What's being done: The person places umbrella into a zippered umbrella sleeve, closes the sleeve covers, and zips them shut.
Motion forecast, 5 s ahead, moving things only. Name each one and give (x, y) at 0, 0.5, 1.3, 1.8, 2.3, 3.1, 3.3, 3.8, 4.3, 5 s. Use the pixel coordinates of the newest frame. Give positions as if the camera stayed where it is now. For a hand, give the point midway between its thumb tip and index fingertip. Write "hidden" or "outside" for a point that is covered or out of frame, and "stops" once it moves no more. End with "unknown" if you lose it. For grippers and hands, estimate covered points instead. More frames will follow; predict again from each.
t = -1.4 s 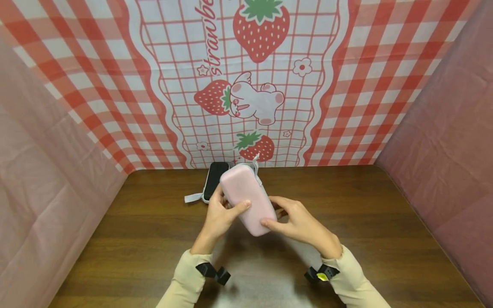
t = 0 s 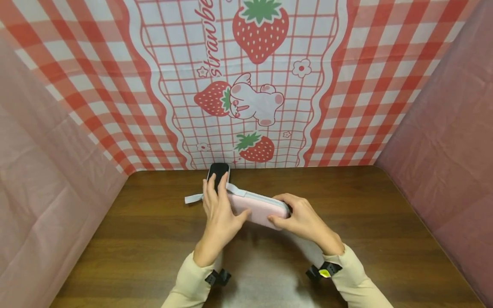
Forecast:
pink zippered umbrella case: (256, 208) (255, 214) (264, 223) (266, 231) (261, 231) (263, 237) (263, 237) (261, 233) (261, 230) (261, 229)
left hand: (245, 192) (259, 210) (266, 223) (270, 226) (266, 228) (267, 231) (267, 231) (265, 227) (265, 223) (265, 222)
right hand: (275, 209) (272, 212) (272, 212) (273, 208) (276, 204) (277, 206) (278, 205) (282, 202) stops

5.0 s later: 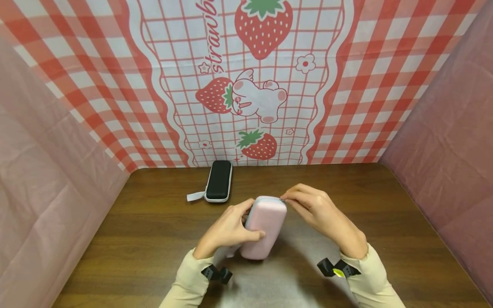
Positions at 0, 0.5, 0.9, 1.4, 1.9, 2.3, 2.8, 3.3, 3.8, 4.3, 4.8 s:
pink zippered umbrella case: (263, 228) (263, 226) (263, 224) (262, 222) (265, 221) (266, 222) (265, 223) (263, 220) (261, 218) stops
left hand: (268, 221) (266, 220) (266, 218) (266, 215) (268, 214) (271, 213) (269, 213) (267, 211) (265, 208) stops

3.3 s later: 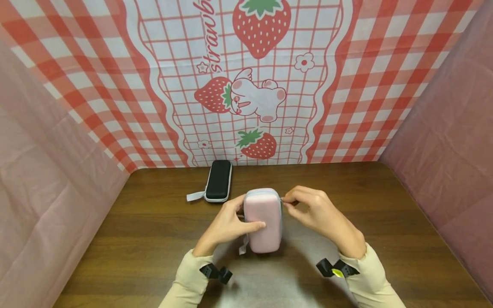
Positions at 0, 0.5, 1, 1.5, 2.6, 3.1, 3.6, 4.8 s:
pink zippered umbrella case: (263, 220) (261, 217) (258, 216) (258, 215) (257, 214) (256, 213) (256, 211) (253, 209)
left hand: (267, 210) (265, 207) (263, 205) (262, 206) (261, 204) (261, 204) (259, 202) (255, 201)

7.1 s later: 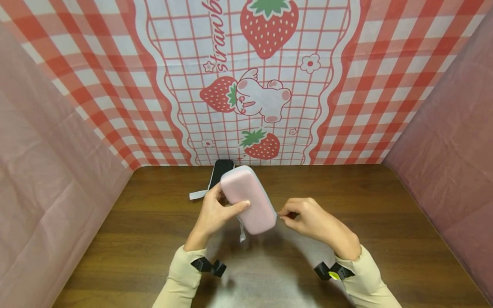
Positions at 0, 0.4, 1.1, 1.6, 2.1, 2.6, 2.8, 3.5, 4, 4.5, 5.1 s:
pink zippered umbrella case: (249, 200) (248, 199) (248, 198) (246, 196) (245, 193) (252, 195) (258, 196) (267, 215) (264, 228) (266, 238) (266, 239)
left hand: (249, 193) (248, 193) (247, 192) (246, 190) (242, 188) (249, 191) (248, 190) (269, 214) (270, 221) (274, 230) (276, 229)
right hand: (284, 217) (285, 217) (286, 217) (285, 220) (285, 203) (279, 205) (285, 202) (277, 209) (274, 213) (278, 210) (280, 214)

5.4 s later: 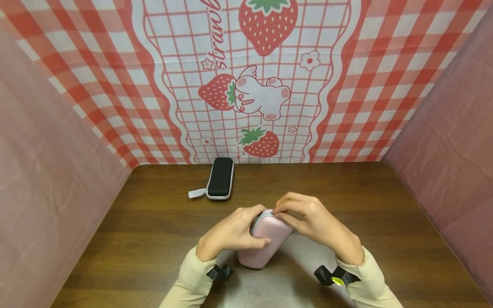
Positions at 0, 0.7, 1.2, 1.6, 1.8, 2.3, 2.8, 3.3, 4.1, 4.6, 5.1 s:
pink zippered umbrella case: (265, 239) (263, 235) (262, 234) (262, 233) (261, 233) (260, 232) (261, 231) (260, 228) (260, 228) (259, 229) (266, 230)
left hand: (273, 228) (269, 226) (267, 226) (267, 224) (267, 223) (266, 222) (266, 222) (263, 218) (264, 216) (265, 218) (273, 219)
right hand: (280, 215) (284, 213) (286, 213) (288, 212) (288, 212) (291, 214) (293, 215) (293, 219) (292, 219) (290, 215) (279, 209)

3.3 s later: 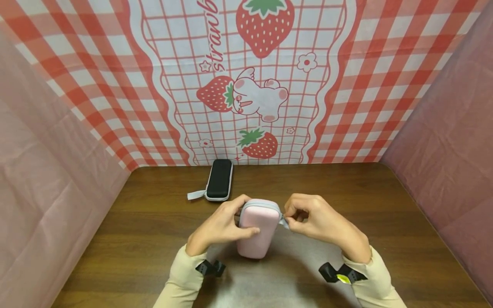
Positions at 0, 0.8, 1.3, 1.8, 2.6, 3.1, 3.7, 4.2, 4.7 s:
pink zippered umbrella case: (258, 228) (258, 228) (258, 229) (264, 231) (279, 238) (276, 239) (266, 222) (262, 205) (260, 192)
left hand: (261, 218) (263, 217) (264, 218) (271, 220) (259, 224) (265, 217) (264, 203) (263, 188) (260, 177)
right hand: (291, 220) (290, 220) (288, 215) (278, 210) (306, 227) (287, 249) (275, 237) (273, 218) (269, 204)

